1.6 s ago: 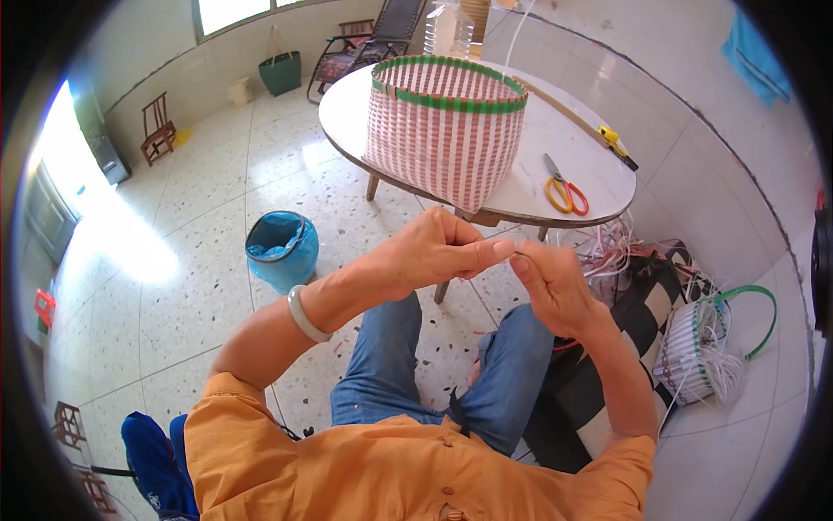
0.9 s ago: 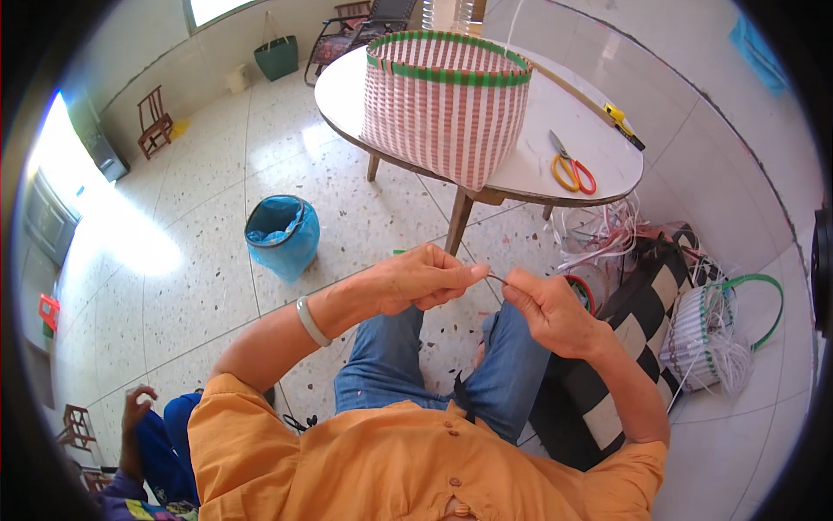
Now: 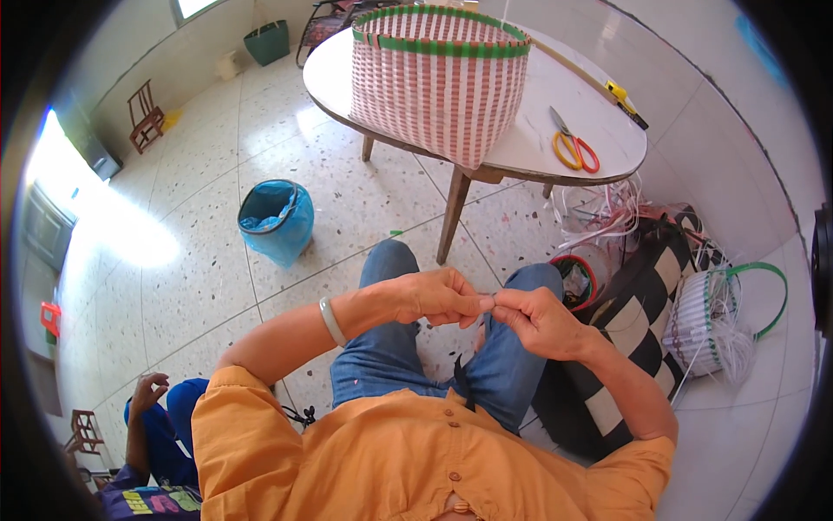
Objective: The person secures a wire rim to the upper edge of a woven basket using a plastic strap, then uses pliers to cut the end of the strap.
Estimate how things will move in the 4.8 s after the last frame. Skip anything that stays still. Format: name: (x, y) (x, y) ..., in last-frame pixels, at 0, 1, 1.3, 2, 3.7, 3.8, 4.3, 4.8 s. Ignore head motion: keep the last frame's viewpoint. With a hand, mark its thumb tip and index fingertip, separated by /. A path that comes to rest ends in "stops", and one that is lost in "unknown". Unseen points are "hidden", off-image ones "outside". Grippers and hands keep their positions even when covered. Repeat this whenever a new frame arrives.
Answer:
thin metal wire: (492, 297) (500, 269) (512, 259) (520, 237) (529, 211) (530, 213) (532, 205) (537, 207)
left hand: (494, 302)/(460, 327) (483, 268)/(470, 289) (496, 259)/(487, 260) (497, 228)/(482, 232) (457, 192)/(446, 206) (454, 190)/(443, 204) (434, 174)/(425, 190) (445, 182)/(434, 197)
right hand: (497, 312)/(499, 316) (528, 288)/(523, 282) (525, 269)/(527, 263) (543, 256)/(550, 260) (588, 282)/(595, 297) (593, 286)/(599, 301) (614, 297)/(602, 314) (600, 292)/(604, 307)

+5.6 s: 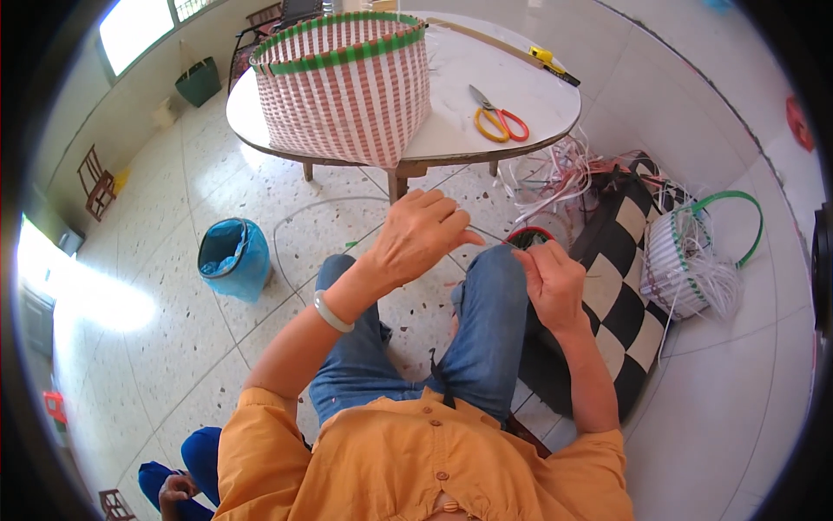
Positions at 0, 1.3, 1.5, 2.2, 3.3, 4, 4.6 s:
thin metal wire: (479, 231) (480, 268) (482, 267) (471, 261) (409, 269) (401, 271) (374, 262)
left hand: (471, 244)/(464, 218) (472, 269)/(445, 272) (475, 270)/(448, 272) (466, 257)/(432, 266) (497, 288)/(501, 278) (509, 283)/(484, 283) (512, 273)/(488, 274)
right hand: (517, 253)/(532, 259) (518, 278)/(542, 292) (521, 275)/(542, 288) (549, 276)/(561, 287) (536, 294)/(537, 287) (523, 283)/(539, 288) (525, 275)/(534, 274)

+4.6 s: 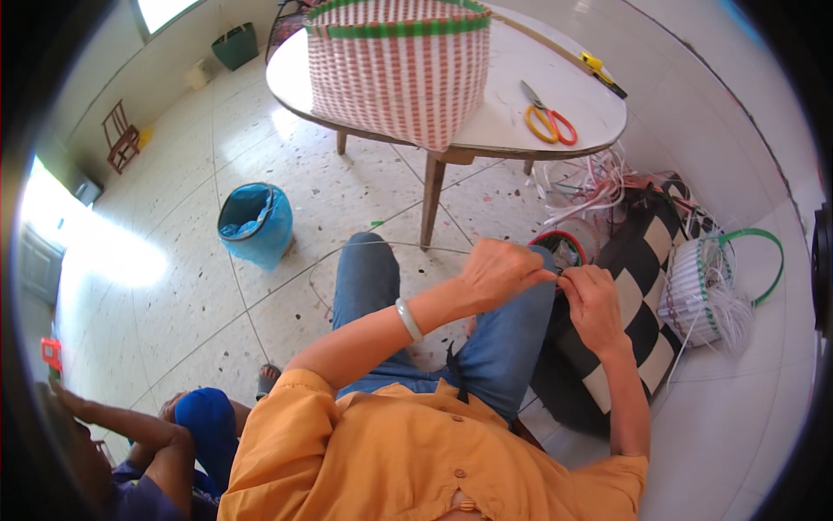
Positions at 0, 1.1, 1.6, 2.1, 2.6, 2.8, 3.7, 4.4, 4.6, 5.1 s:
thin metal wire: (410, 245) (368, 206) (364, 198) (387, 187) (474, 199) (455, 195) (443, 180) (449, 186) (450, 189) (465, 242)
left hand: (548, 277)/(524, 274) (488, 248)/(460, 240) (492, 236)/(463, 227) (479, 221)/(448, 212) (465, 198)/(428, 200) (448, 197)/(417, 198) (405, 182)/(382, 194) (414, 185)/(393, 199) (397, 192)/(392, 197) (418, 242)/(429, 235)
right hand: (560, 281)/(569, 280) (551, 279)/(558, 285) (570, 288)/(571, 299) (569, 288)/(567, 297) (571, 284)/(565, 296) (572, 284)/(566, 297) (567, 284)/(556, 299) (557, 286)/(543, 300) (569, 288)/(558, 299) (564, 274)/(566, 280)

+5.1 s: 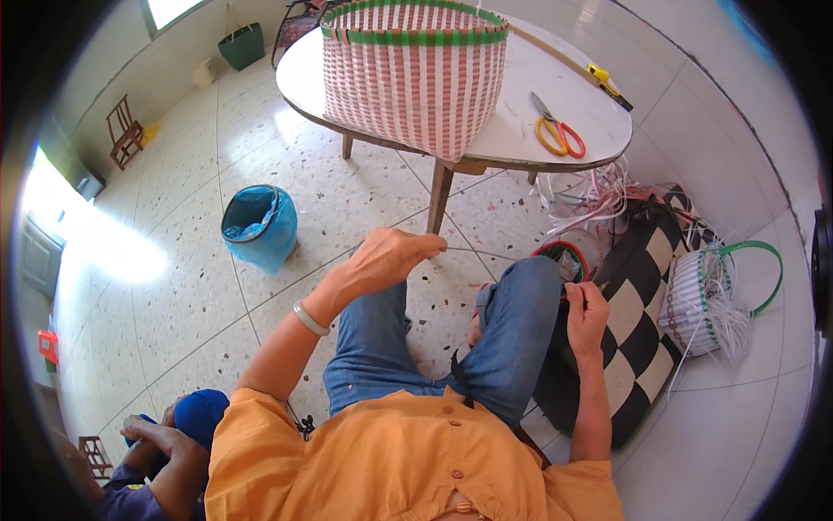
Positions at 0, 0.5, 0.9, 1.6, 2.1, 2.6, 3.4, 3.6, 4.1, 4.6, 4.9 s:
thin metal wire: (475, 251) (480, 276) (512, 285) (464, 242) (464, 225) (476, 219) (479, 232) (483, 244) (487, 267) (491, 285) (488, 268)
left hand: (429, 251)/(439, 244) (448, 278)/(457, 272) (481, 293)/(490, 288) (394, 248)/(390, 246) (402, 233)/(396, 246) (437, 224)/(425, 234) (454, 228)/(442, 235) (462, 236)/(458, 244) (477, 256)/(451, 280) (481, 279)/(455, 301) (470, 252)/(454, 284)
right hand: (570, 285)/(572, 291) (579, 295)/(582, 299) (581, 297)/(583, 303) (590, 295)/(588, 310) (553, 277)/(557, 280) (518, 241)/(533, 262) (508, 254)/(516, 278) (507, 247)/(515, 265) (503, 271)/(530, 290) (508, 284)/(542, 296) (513, 279)/(524, 294)

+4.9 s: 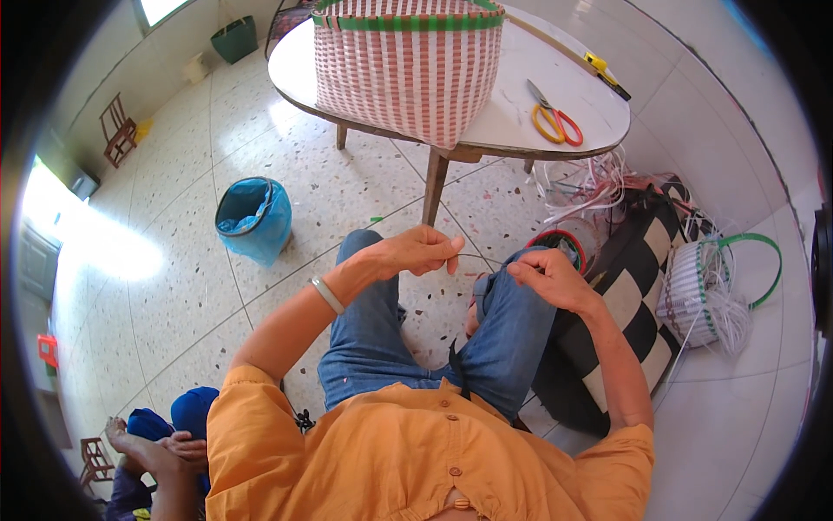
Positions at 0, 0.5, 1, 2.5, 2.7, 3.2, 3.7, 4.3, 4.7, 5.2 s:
thin metal wire: (484, 258) (481, 275) (480, 264) (522, 222) (527, 217) (526, 208) (538, 175) (534, 184) (495, 168) (486, 175)
left hand: (465, 241)/(449, 274) (467, 268)/(438, 282) (453, 260)/(423, 274) (497, 216)/(467, 222) (503, 208)/(473, 215) (428, 229)/(414, 243) (430, 222)/(423, 237) (400, 259)/(394, 278) (367, 250)/(365, 268) (352, 256)/(355, 271)
right hand: (509, 269)/(520, 283) (501, 278)/(520, 288) (516, 272)/(521, 287) (551, 242)/(559, 261) (554, 240)/(560, 260) (612, 300)/(610, 316) (583, 298)/(575, 313) (585, 301)/(577, 313) (539, 324)/(534, 331) (520, 355)/(526, 350)

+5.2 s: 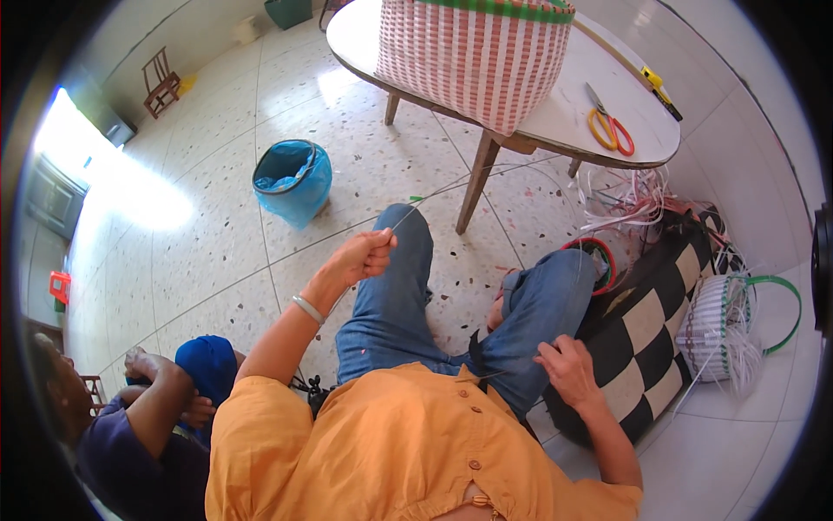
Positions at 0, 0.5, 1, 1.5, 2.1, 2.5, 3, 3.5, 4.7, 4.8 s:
thin metal wire: (536, 168) (547, 169) (561, 175) (517, 226) (552, 314) (556, 297) (559, 231) (543, 232) (574, 201) (587, 180)
left hand: (390, 228)/(390, 243) (412, 232)/(415, 245) (422, 238)/(431, 255) (392, 249)/(402, 273) (412, 254)/(412, 283) (418, 248)/(411, 271) (390, 202)/(387, 230) (383, 198)/(378, 227) (369, 157)/(374, 188) (361, 135)/(365, 168)
right hand: (541, 355)/(548, 351) (482, 322)/(498, 329) (456, 301)/(469, 313) (556, 235)/(566, 232) (518, 252)/(527, 267) (527, 240)/(529, 258) (569, 235)/(558, 266) (551, 242)/(541, 278) (586, 217)/(567, 224) (595, 205)/(580, 204)

